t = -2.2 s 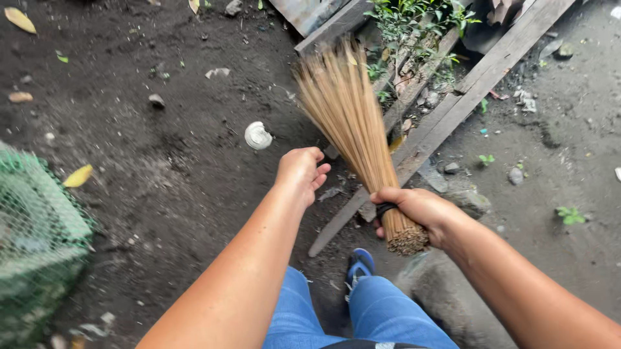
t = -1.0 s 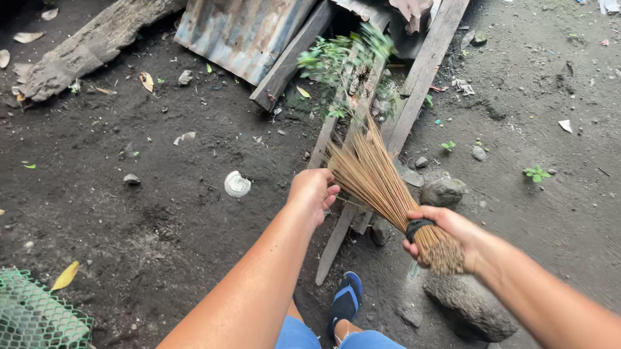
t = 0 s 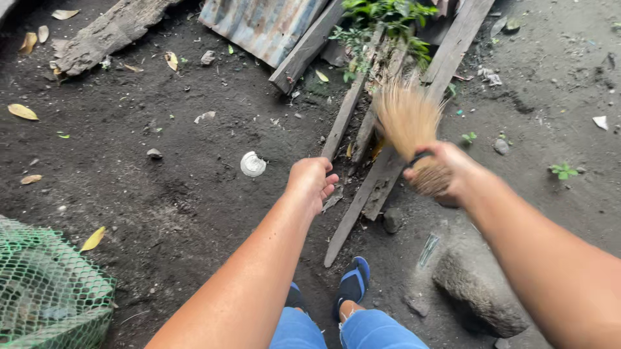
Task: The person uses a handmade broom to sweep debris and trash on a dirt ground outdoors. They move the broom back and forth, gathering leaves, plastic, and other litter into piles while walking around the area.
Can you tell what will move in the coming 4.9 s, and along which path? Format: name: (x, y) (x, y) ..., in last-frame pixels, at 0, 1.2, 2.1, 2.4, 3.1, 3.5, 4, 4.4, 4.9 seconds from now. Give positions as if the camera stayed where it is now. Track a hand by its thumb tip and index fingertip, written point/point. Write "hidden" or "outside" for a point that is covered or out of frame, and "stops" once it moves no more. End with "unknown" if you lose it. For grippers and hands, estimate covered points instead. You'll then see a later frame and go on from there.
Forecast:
stick broom: (415, 139) (396, 195) (356, 198) (336, 243) (307, 243) (190, 218) (204, 203) (250, 128) (333, 31)
orange-yellow leaf: hidden hidden hidden hidden hidden (210, 193) (170, 172) (159, 166) (159, 166)
left hand: (325, 164)/(328, 164) (283, 172)/(286, 172) (258, 186)/(262, 187) (250, 194)/(255, 194) (238, 203)/(243, 202) (186, 198)/(192, 195) (167, 195)/(172, 189) (171, 163)/(176, 158) (206, 87)/(209, 86)
right hand: (415, 147)/(412, 160) (404, 235)/(411, 244) (356, 250)/(371, 246) (356, 307)/(373, 314) (342, 280)/(349, 298) (208, 235)/(213, 252) (207, 202)/(208, 214) (276, 129)/(278, 145) (337, 34)/(337, 43)

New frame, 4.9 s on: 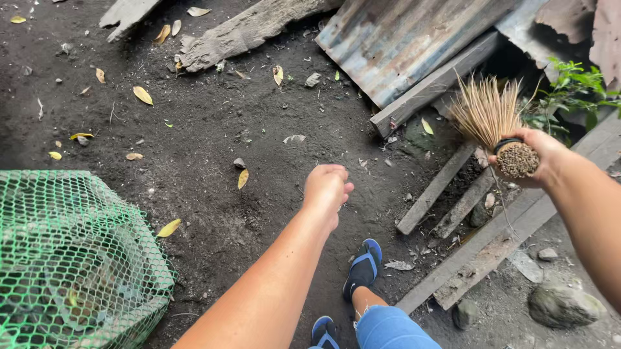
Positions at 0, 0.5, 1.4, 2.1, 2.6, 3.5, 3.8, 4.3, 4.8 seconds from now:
stick broom: (498, 128) (557, 153) (482, 143) (508, 143) (528, 139) (287, 158) (259, 174) (167, 195) (156, 220)
yellow-green leaf: (427, 126) (380, 166) (190, 136) stops
brownish yellow leaf: hidden hidden hidden hidden (380, 134) (301, 86) stops
left hand: (343, 174)/(343, 170) (376, 145)/(374, 142) (364, 143)/(366, 141) (376, 147)/(378, 145) (388, 150)/(389, 148) (271, 184)/(276, 181) (270, 174)/(289, 192) (189, 211)/(205, 217) (107, 257)/(117, 253)
right hand: (503, 135)/(497, 142) (595, 172)/(590, 195) (493, 153)/(488, 163) (527, 149)/(526, 163) (552, 147)/(549, 170) (308, 166)/(305, 182) (275, 184)/(266, 200) (224, 216)/(233, 231) (184, 235)/(203, 241)

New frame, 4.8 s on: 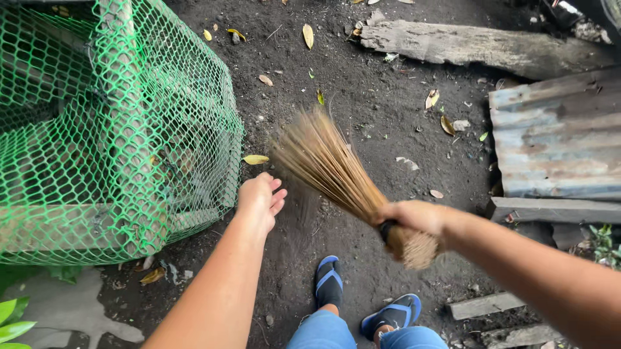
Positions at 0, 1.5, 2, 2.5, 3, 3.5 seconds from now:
stick broom: (351, 186) (435, 161) (524, 148) (551, 101) (551, 90) (543, 56)
brownish yellow leaf: (446, 125) (446, 125) (446, 125) (446, 125) (412, 58) (428, 16)
pale spotted dry leaf: (432, 98) (432, 98) (432, 98) (432, 98) (432, 98) (445, 5)
left hand: (268, 177)/(271, 177) (334, 148)/(339, 148) (391, 109)/(393, 110) (444, 84)/(442, 86) (437, 61)/(436, 66) (422, 46)/(421, 50)
right hand: (373, 219)/(379, 233) (437, 167)/(425, 178) (560, 165)/(531, 176) (564, 72)/(547, 79) (545, 88)/(532, 102) (560, 64)/(552, 78)

